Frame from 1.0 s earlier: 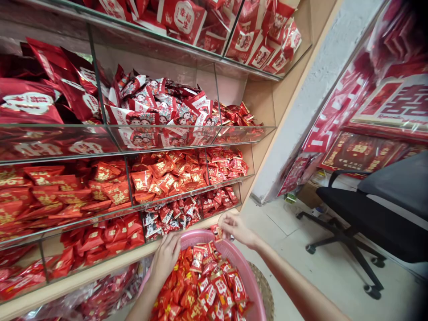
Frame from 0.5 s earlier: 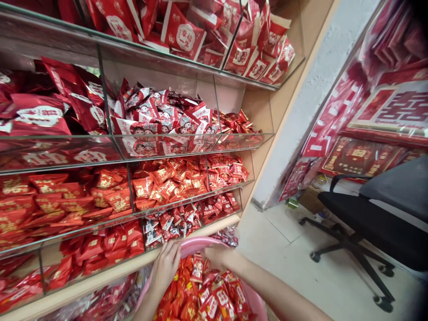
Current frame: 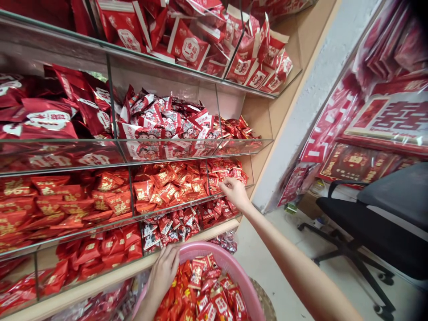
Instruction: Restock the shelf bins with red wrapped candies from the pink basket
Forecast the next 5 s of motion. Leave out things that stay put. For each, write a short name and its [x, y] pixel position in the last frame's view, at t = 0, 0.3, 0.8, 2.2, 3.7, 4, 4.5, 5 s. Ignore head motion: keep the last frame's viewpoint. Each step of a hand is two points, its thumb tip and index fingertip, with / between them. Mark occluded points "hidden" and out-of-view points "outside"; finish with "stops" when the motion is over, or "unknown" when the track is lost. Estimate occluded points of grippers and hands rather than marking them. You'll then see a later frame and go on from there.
red wrapped candy: hidden hidden hidden hidden hidden hidden [224, 180] [230, 210]
right hand: [219, 184]/[220, 191] [218, 180]/[220, 189] [222, 178]/[224, 185] [215, 261]/[221, 276] [219, 186]/[217, 181] [218, 187]/[219, 179] [222, 184]/[221, 177] [240, 209]/[241, 202]

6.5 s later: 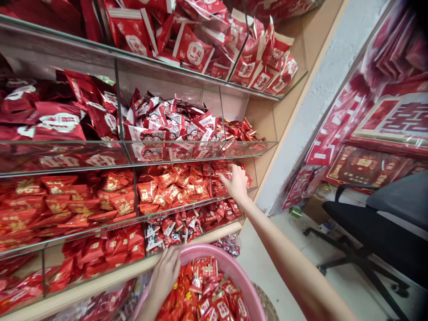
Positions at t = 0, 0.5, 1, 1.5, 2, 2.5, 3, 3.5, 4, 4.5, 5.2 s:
red wrapped candy: hidden hidden hidden [239, 194] [216, 257] hidden hidden hidden hidden hidden hidden
right hand: [221, 174]/[228, 169] [218, 172]/[223, 169] [225, 169]/[226, 166] [246, 186]/[241, 196] [224, 247]/[227, 262] [239, 261]/[241, 276] [223, 255]/[226, 263] [219, 255]/[223, 255] [222, 186]/[227, 183] [218, 191]/[224, 182] [235, 242]/[232, 237]

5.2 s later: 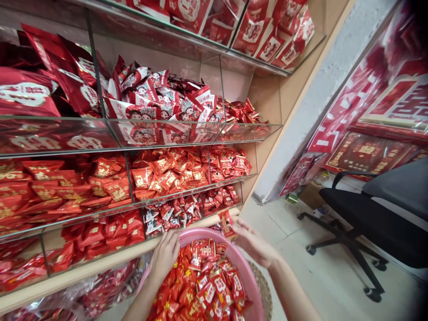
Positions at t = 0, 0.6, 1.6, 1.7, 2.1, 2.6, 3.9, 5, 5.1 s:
red wrapped candy: [226, 223] [210, 248] hidden hidden hidden hidden hidden hidden hidden
red wrapped candy: hidden hidden hidden hidden hidden hidden hidden [237, 167] [226, 196]
right hand: [232, 226]/[229, 221] [214, 250]/[218, 257] [203, 261]/[205, 261] [202, 259]/[204, 257] [207, 262]/[209, 263] [210, 262]/[210, 263] unknown

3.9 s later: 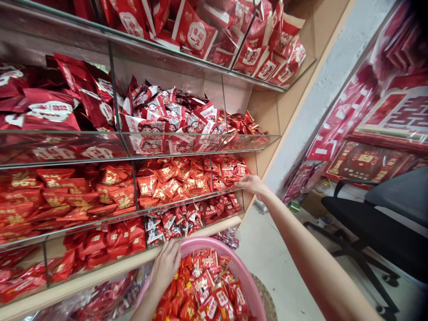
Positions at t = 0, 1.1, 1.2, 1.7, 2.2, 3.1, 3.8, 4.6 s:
red wrapped candy: hidden [239, 176] [229, 204] [216, 264] [209, 257] [209, 257] [209, 257] hidden
red wrapped candy: hidden hidden hidden hidden hidden hidden [239, 171] [210, 267]

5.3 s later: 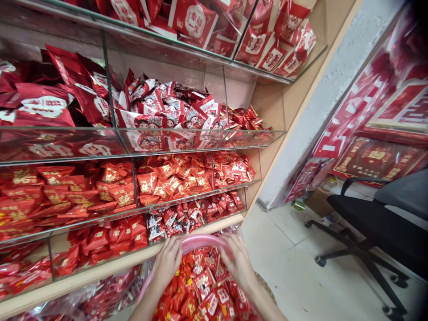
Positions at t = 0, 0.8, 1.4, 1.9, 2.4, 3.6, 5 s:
red wrapped candy: hidden [232, 172] [240, 172] [225, 220] [227, 253] [214, 252] [214, 252]
right hand: [223, 248]/[219, 239] [229, 175]/[231, 174] [246, 168]/[243, 172] [239, 223]/[236, 227] [237, 250]/[236, 260] [220, 256]/[226, 258] [229, 173]/[226, 173]

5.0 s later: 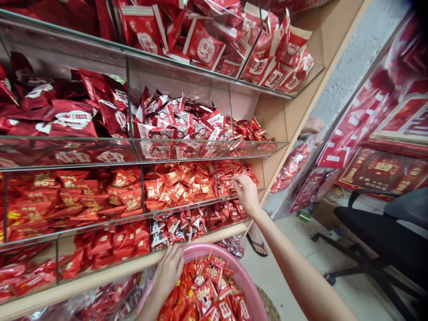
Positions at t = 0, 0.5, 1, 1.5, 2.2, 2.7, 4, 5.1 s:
red wrapped candy: [231, 182] [232, 199] [217, 250] [203, 267] [198, 270] [199, 271] [199, 271] hidden
red wrapped candy: hidden hidden hidden hidden hidden hidden [236, 227] [209, 259]
right hand: [234, 181]/[230, 181] [244, 195]/[245, 196] [226, 243]/[228, 245] [211, 262]/[208, 264] [206, 260]/[201, 266] [223, 220]/[220, 222] [241, 228]/[240, 225] [210, 253]/[216, 244]

